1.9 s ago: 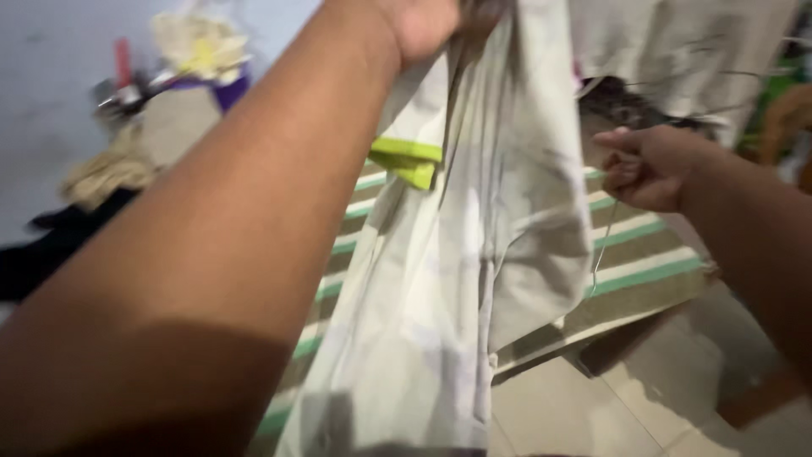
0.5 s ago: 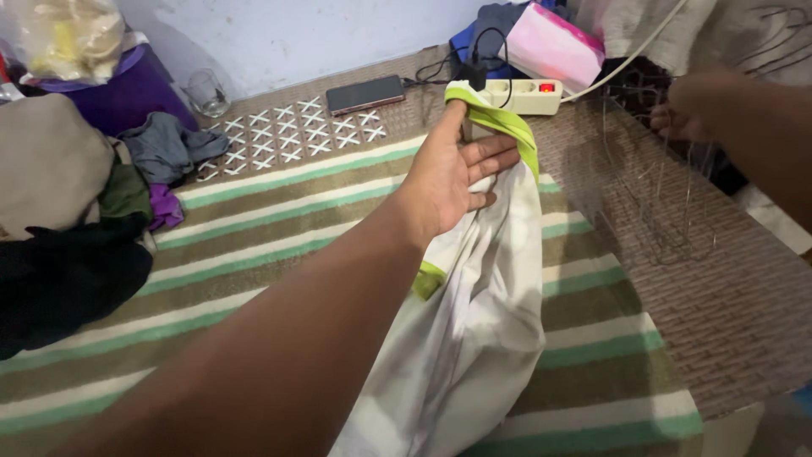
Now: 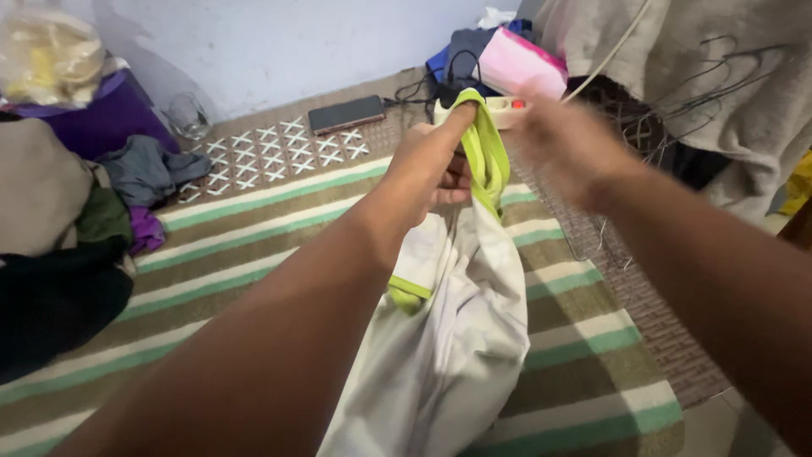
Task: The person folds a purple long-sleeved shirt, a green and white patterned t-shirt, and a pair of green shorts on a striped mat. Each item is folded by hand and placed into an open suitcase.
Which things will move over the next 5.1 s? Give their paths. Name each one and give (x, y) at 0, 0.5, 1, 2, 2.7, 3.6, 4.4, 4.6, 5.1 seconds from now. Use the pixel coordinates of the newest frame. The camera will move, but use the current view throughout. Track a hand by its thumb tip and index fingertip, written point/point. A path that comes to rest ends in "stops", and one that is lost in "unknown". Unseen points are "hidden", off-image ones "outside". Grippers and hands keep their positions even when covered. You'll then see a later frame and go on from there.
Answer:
green and white patterned t-shirt: (444, 317) (336, 324) (284, 411) outside outside outside outside outside outside
left hand: (467, 104)/(471, 145) (219, 129)/(209, 132) outside/(312, 453) outside unknown
right hand: (526, 93)/(496, 120) (416, 212)/(427, 194) outside unknown

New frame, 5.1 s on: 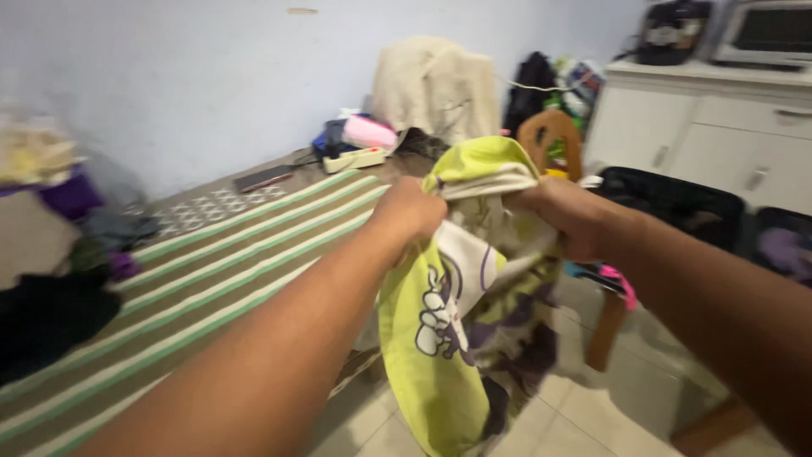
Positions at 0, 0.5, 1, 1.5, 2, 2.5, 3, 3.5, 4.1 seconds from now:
green and white patterned t-shirt: (469, 292) (691, 387) (659, 404) outside outside outside outside (789, 403) outside
left hand: (443, 208)/(448, 207) (682, 278)/(687, 292) (701, 267)/(738, 295) outside outside outside (727, 375)/(714, 374) outside outside
right hand: (492, 199)/(479, 206) (768, 257)/(702, 270) outside outside outside outside outside outside outside

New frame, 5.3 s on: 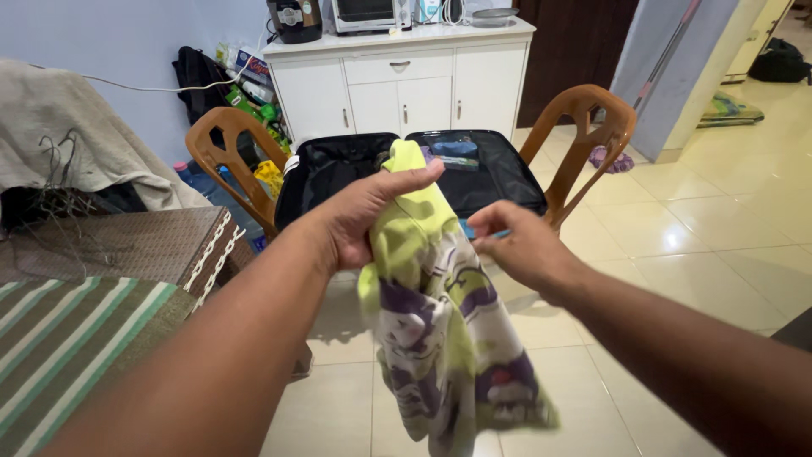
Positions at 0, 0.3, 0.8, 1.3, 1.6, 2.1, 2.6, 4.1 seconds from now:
green and white patterned t-shirt: (444, 305) (441, 298) (465, 327) (425, 318) (447, 280) (450, 340) (466, 316) (491, 310)
left hand: (430, 166)/(437, 198) (454, 165)/(487, 193) (380, 210)/(406, 227) (427, 178)/(462, 210) (408, 268)/(414, 298) (333, 306)/(332, 300) (391, 226)/(407, 231) (457, 204)/(451, 204)
right hand: (472, 247)/(470, 231) (438, 299)/(430, 305) (521, 217)/(512, 238) (477, 242)/(465, 237) (476, 161)/(467, 181) (536, 210)/(547, 224) (512, 223)/(487, 220) (496, 191)/(463, 234)

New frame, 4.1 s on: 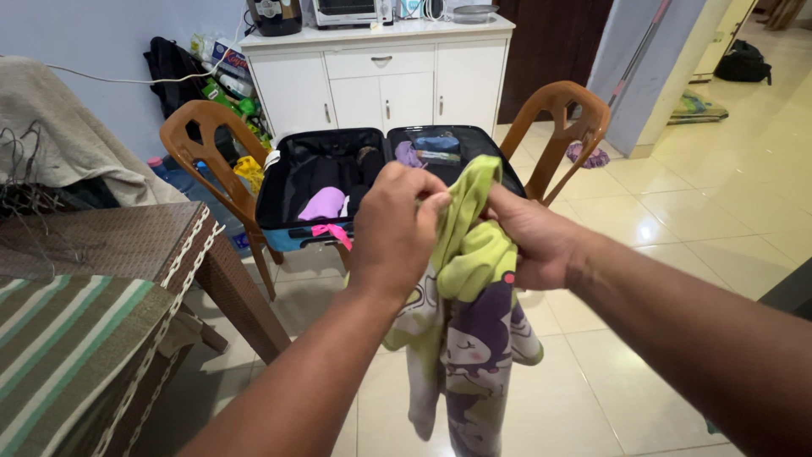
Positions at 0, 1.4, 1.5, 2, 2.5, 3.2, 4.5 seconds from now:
green and white patterned t-shirt: (469, 298) (372, 336) (344, 318) (267, 324) outside outside outside
left hand: (433, 194)/(427, 194) (180, 270)/(182, 258) (136, 276)/(132, 271) (41, 380)/(25, 372) unknown
right hand: (471, 180)/(441, 225) (491, 209)/(491, 201) (474, 194)/(472, 187) (282, 196)/(279, 172) outside (129, 337)/(159, 307) (50, 321)/(30, 314)

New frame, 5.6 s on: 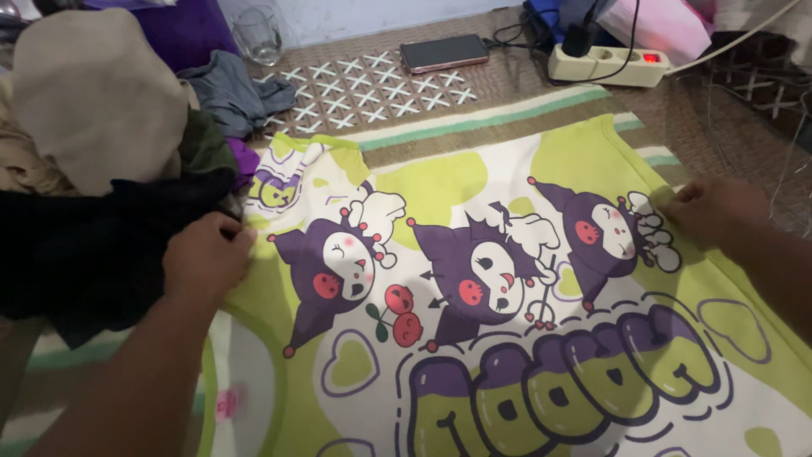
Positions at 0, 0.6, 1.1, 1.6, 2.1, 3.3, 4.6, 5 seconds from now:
green and white patterned t-shirt: (482, 311) (484, 331) (506, 385) (519, 414) outside (484, 300) (449, 288) (438, 290)
left hand: (251, 234)/(237, 233) (312, 325)/(290, 286) outside outside outside (440, 343)/(429, 297) (251, 267)/(244, 255) (271, 256)/(264, 243)
right hand: (663, 210)/(678, 209) (605, 274)/(607, 232) outside outside/(793, 454) outside (503, 330)/(495, 283) (384, 271)/(377, 229) (352, 271)/(364, 239)

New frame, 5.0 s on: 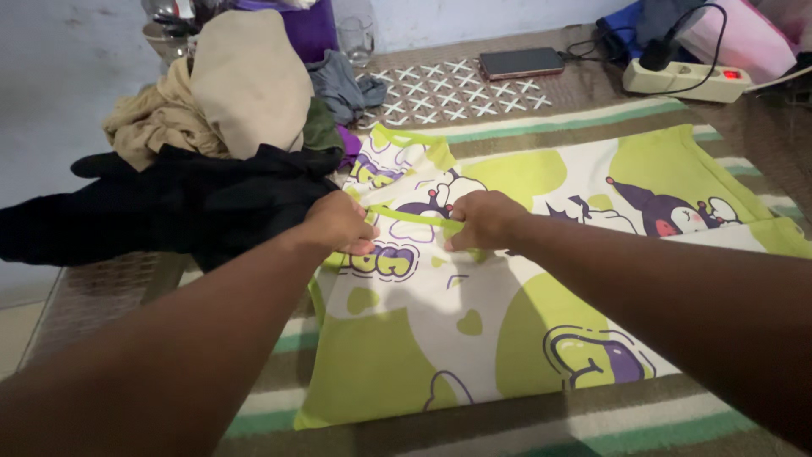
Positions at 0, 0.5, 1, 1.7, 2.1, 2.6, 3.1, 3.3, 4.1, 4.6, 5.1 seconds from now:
green and white patterned t-shirt: (533, 273) (551, 269) (579, 269) (566, 272) (553, 264) (548, 264) (553, 264) (556, 261) (576, 310) (579, 317) (560, 320)
left hand: (377, 231)/(369, 220) (367, 262)/(362, 258) (437, 321)/(436, 287) (378, 181)/(368, 180) (396, 149)/(401, 128) (382, 149)/(379, 134) (363, 169)/(353, 185) (345, 157)/(351, 162) (339, 337)/(344, 352) (355, 326)/(341, 345) (350, 307)/(338, 282)
right hand: (452, 250)/(460, 223) (471, 262)/(475, 248) (472, 340)/(448, 298) (628, 198)/(611, 171) (627, 155)/(613, 126) (629, 153)/(613, 129) (654, 143)/(651, 137) (674, 138)/(678, 126) (805, 284)/(795, 278) (503, 278)/(508, 282) (455, 292)/(467, 279)

